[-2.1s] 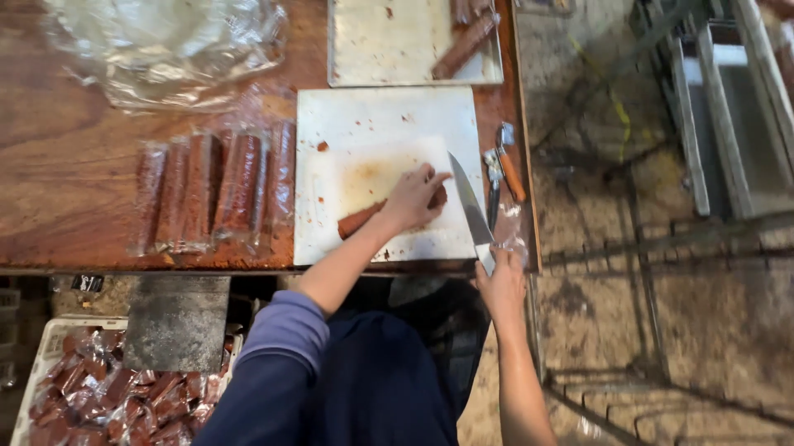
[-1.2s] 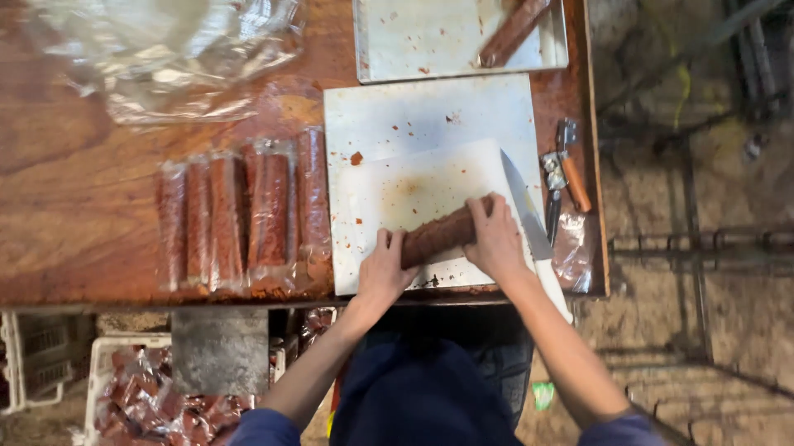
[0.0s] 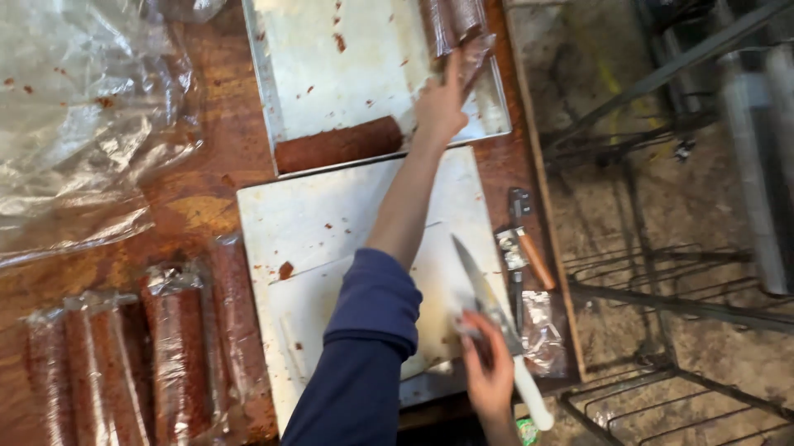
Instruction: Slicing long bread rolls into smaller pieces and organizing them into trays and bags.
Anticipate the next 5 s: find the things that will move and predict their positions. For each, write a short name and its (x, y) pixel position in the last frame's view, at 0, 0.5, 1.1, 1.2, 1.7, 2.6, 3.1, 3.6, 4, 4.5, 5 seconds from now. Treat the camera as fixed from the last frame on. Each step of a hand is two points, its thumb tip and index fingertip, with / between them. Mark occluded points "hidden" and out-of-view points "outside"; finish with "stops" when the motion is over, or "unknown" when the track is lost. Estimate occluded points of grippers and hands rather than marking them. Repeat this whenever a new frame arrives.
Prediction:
white-handled knife: (499, 325) (499, 325) (499, 325) (499, 325) (499, 325) (499, 325) (496, 331) (450, 310) (515, 366) (462, 426) (453, 423)
brown bread roll: (457, 84) (556, 320) (496, 385) (492, 383) (487, 402) (387, 340) (389, 316) (389, 331) (391, 335) (382, 354) (382, 350)
clear plastic wrapper: (459, 81) (560, 316) outside outside (139, 142) hidden hidden hidden hidden hidden hidden
left hand: (460, 118)/(454, 48) (542, 334)/(541, 269) outside outside outside (384, 390)/(389, 309) (396, 337)/(388, 292) (394, 358)/(391, 309) (396, 360)/(390, 313) (424, 351)/(434, 316) (424, 342)/(446, 324)
right hand: (468, 334)/(470, 313) (561, 305)/(538, 307) (527, 376)/(495, 352) (520, 377)/(489, 354) (493, 405)/(465, 388) (401, 365)/(395, 304) (502, 360)/(514, 320) (467, 334)/(468, 317) (504, 388)/(506, 366) (461, 435)/(471, 417) (459, 442)/(471, 431)

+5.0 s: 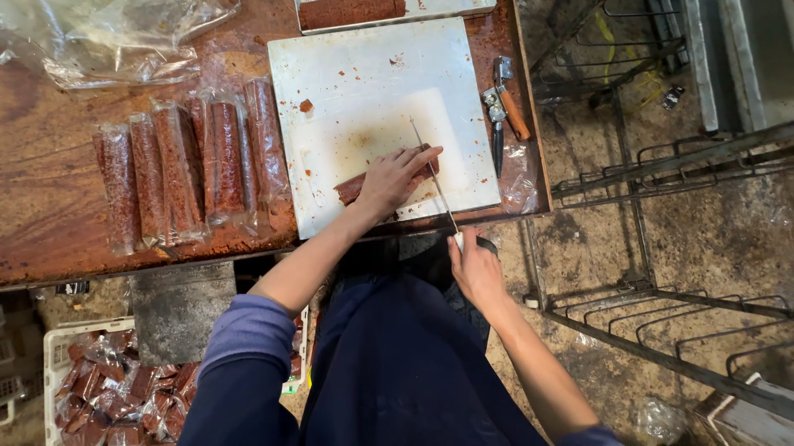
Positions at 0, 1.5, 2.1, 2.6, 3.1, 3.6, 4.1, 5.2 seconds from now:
white-handled knife: (442, 196) (438, 206) (411, 165) (440, 211) (429, 205) (411, 180) (431, 215) (423, 223)
left hand: (421, 178)/(440, 148) (413, 183)/(425, 154) (409, 176)/(421, 146) (404, 185)/(416, 146) (405, 184)/(417, 146) (402, 177)/(409, 136) (398, 189)/(407, 154) (397, 183)/(393, 154)
right hand: (448, 244)/(458, 246) (440, 251)/(453, 254) (412, 205)/(424, 205) (444, 260)/(457, 259) (427, 250)/(441, 251) (413, 224)/(427, 217) (430, 259)/(449, 263) (422, 255)/(437, 262)

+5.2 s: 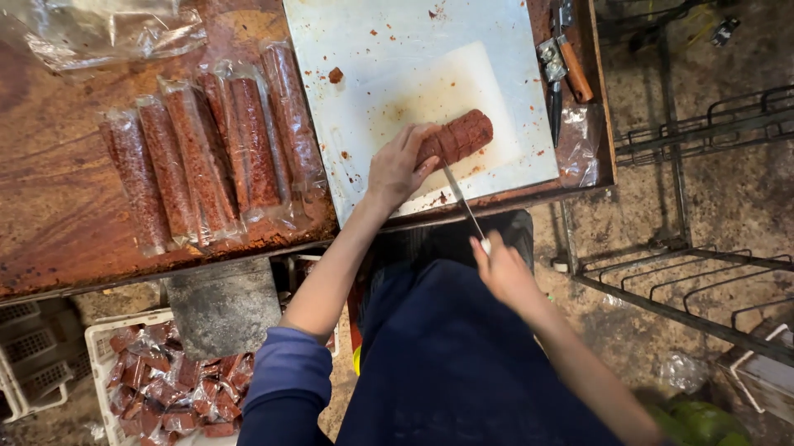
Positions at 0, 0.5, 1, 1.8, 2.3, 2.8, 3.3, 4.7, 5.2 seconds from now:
white-handled knife: (463, 202) (463, 201) (437, 162) (471, 225) (453, 215) (427, 174) (455, 220) (454, 229) (437, 226)
left hand: (441, 163)/(437, 131) (430, 175)/(439, 148) (431, 173)/(441, 149) (424, 183)/(423, 153) (421, 182)/(430, 161) (419, 174)/(422, 152) (414, 189)/(416, 164) (406, 193)/(401, 167) (405, 192)/(403, 175)
right hand: (472, 242)/(485, 246) (476, 251)/(490, 258) (446, 212)/(462, 216) (483, 275)/(496, 278) (464, 260)/(480, 266) (439, 222)/(453, 222) (465, 267)/(477, 267) (471, 278)/(479, 279) (459, 275)/(469, 276)

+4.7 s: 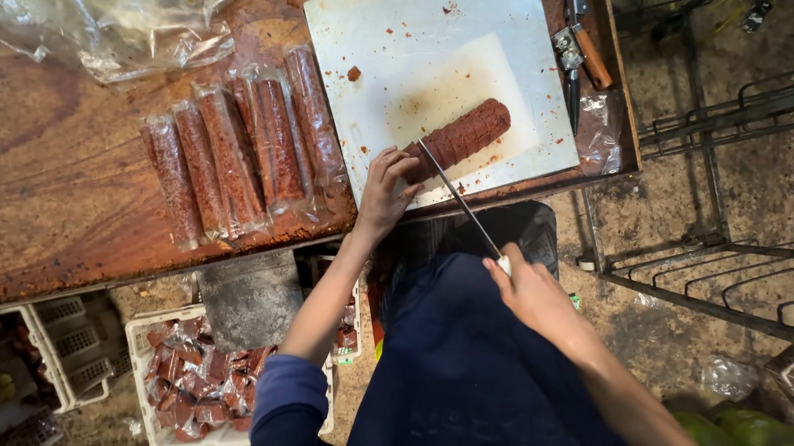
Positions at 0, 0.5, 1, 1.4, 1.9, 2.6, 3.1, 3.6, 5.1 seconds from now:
white-handled knife: (471, 216) (455, 212) (415, 173) (449, 219) (543, 149) (488, 77) stops
brown bread roll: (454, 141) (456, 141) (454, 139) (453, 147) (450, 146) (453, 146) outside outside outside
brown bread roll: hidden hidden hidden hidden hidden hidden outside outside (581, 158)
clear plastic wrapper: hidden hidden hidden hidden hidden hidden outside outside (597, 146)
left hand: (423, 183)/(417, 156) (422, 182)/(420, 164) (414, 180)/(410, 163) (412, 181)/(405, 170) (412, 185)/(398, 159) (435, 177)/(419, 137) outside outside (601, 169)/(641, 132)
right hand: (489, 263)/(499, 265) (477, 260)/(488, 262) (420, 195)/(433, 193) (465, 253)/(475, 256) (541, 201)/(556, 196) (476, 158)/(471, 107) outside outside (568, 164)/(528, 153)

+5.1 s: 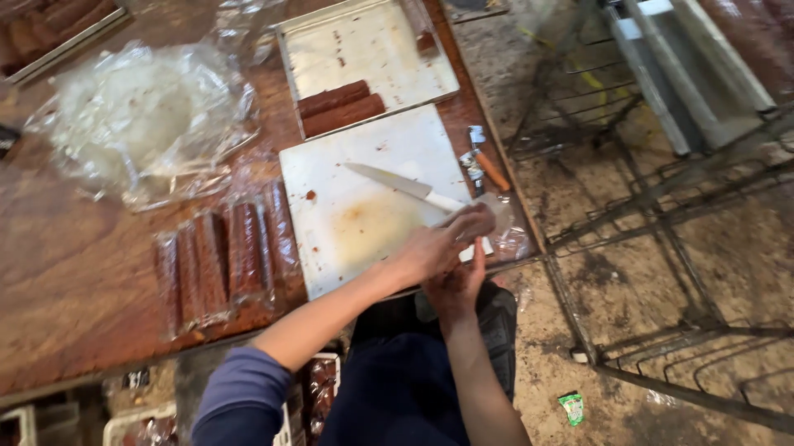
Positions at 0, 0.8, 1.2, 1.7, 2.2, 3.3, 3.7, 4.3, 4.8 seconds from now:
white-handled knife: (414, 190) (414, 190) (414, 190) (414, 190) (414, 190) (451, 228) (434, 252) (433, 258) (431, 246)
brown bread roll: (462, 235) (433, 247) (435, 250) (390, 246) (404, 233) (380, 237) stops
clear plastic wrapper: (473, 225) (279, 66) (131, 91) (131, 118) (131, 118) hidden hidden hidden hidden
left hand: (468, 241)/(487, 213) (153, 99)/(113, 79) (112, 143)/(108, 174) (383, 255)/(361, 214) (417, 257)/(389, 205) (410, 240)/(407, 198) (406, 236)/(414, 199) (412, 235)/(419, 203) (413, 238)/(418, 202)
right hand: (479, 243)/(448, 237) (435, 265)/(415, 251) (441, 262)/(419, 253) (409, 255)/(405, 248) (426, 211)/(427, 208) (458, 271)/(467, 265) (447, 293)/(457, 290) (445, 298)/(456, 299) (438, 283)/(450, 280)

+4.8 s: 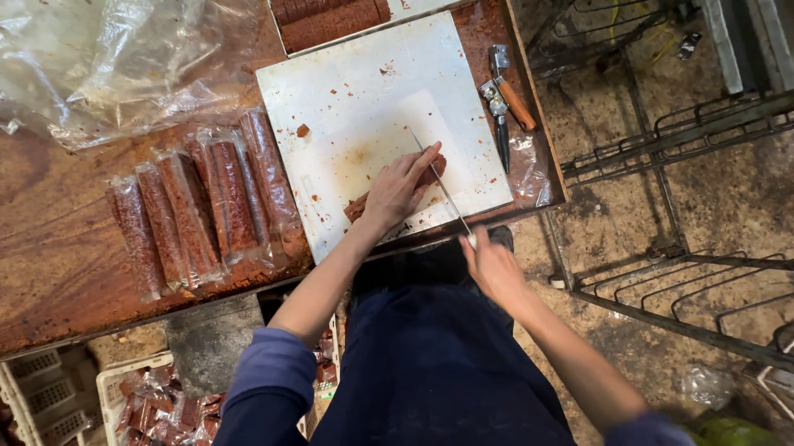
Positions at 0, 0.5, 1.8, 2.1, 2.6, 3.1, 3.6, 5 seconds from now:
white-handled knife: (450, 199) (439, 196) (405, 155) (447, 236) (441, 230) (401, 170) (439, 239) (415, 233)
left hand: (425, 187)/(436, 147) (424, 184)/(436, 145) (415, 194)/(429, 160) (412, 186)/(423, 150) (408, 197)/(420, 165) (406, 195)/(417, 161) (407, 195)/(413, 161) (398, 203)/(403, 173)
right hand: (457, 240)/(467, 235) (449, 236)/(464, 235) (415, 195)/(428, 194) (455, 275)/(469, 275) (454, 271)/(468, 273) (416, 213)/(430, 213) (451, 279)/(465, 283) (429, 269)/(443, 269)

